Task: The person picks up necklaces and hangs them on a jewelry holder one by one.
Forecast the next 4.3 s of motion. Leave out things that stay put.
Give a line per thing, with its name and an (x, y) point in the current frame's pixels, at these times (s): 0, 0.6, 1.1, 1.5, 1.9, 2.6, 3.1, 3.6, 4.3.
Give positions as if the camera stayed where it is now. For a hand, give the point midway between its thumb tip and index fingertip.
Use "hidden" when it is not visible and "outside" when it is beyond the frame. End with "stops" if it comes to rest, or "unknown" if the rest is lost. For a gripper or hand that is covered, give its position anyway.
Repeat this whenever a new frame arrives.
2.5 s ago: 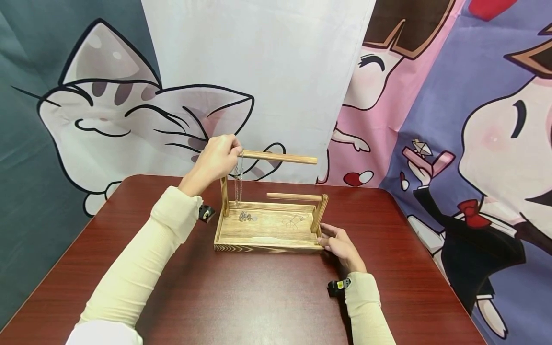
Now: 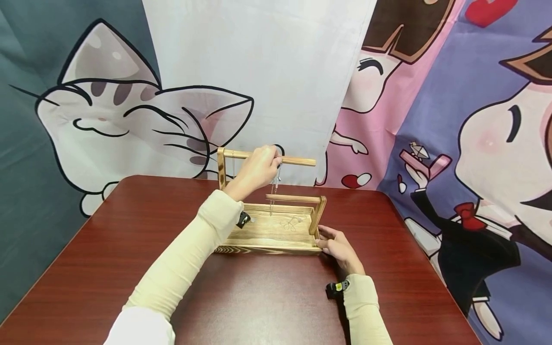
short silver chain necklace: (274, 187) (283, 189) (291, 186) (293, 185) (296, 185) (311, 180) (311, 178) (305, 181) (291, 178)
left hand: (278, 160) (292, 159) (298, 157) (301, 158) (306, 157) (317, 157) (317, 156) (309, 152) (292, 149)

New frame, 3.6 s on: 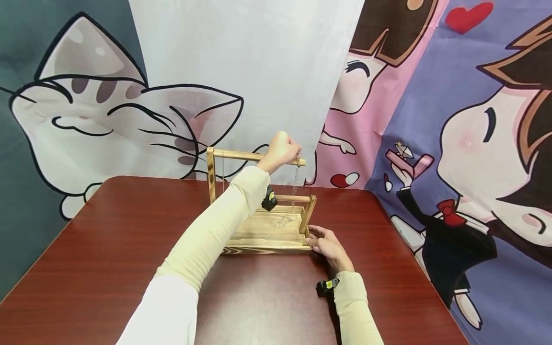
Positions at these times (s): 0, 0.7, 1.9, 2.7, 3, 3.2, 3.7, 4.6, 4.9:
short silver chain necklace: (296, 180) (281, 177) (255, 176) (239, 175) (233, 174) (233, 175) stops
left hand: (299, 152) (283, 149) (252, 139) (237, 138) (233, 137) (232, 139) (232, 140) (228, 146) (227, 146)

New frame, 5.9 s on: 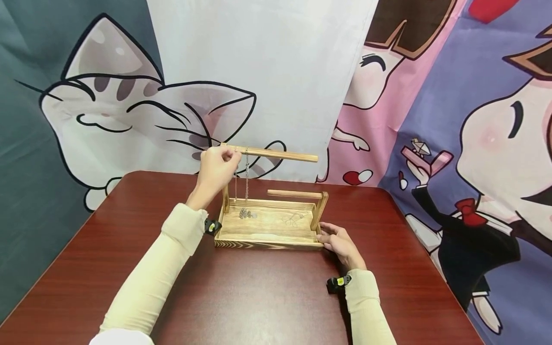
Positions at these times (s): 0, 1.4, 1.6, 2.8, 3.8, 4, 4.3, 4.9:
left hand: (236, 157) (246, 211) (244, 215) (241, 228) (236, 212) (231, 215) (224, 220) (220, 226)

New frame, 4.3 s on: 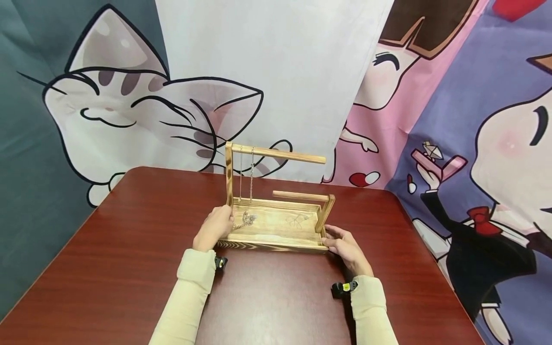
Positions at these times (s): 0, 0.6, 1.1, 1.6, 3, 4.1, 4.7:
long silver chain necklace: (247, 220) (245, 220) (246, 219) (240, 220) (243, 200) (243, 184) (247, 175)
left hand: (228, 220) (224, 227) (231, 219) (234, 201) (241, 167) (243, 141) (244, 133)

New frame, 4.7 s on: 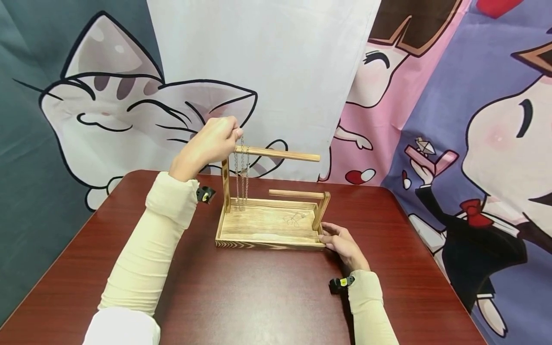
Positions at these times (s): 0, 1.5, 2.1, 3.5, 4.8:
long silver chain necklace: (241, 174) (254, 182) (265, 183) (300, 183) (313, 176)
left hand: (237, 133) (257, 142) (274, 142) (306, 152) (323, 148)

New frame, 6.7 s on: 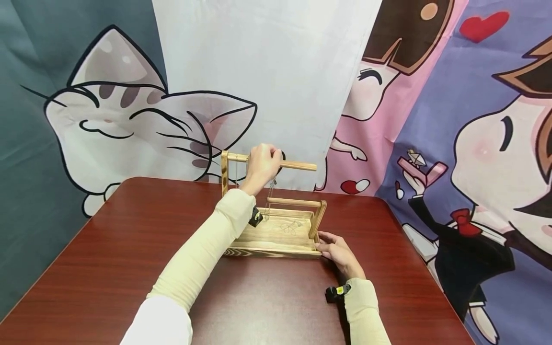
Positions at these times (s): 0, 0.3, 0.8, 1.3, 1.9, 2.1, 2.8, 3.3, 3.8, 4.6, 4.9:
long silver chain necklace: (272, 193) (268, 192) (258, 190) stops
left hand: (277, 156) (271, 154) (261, 153) (259, 155) (260, 157) (260, 157) (259, 160) (251, 185) (263, 208) (277, 220) (282, 223)

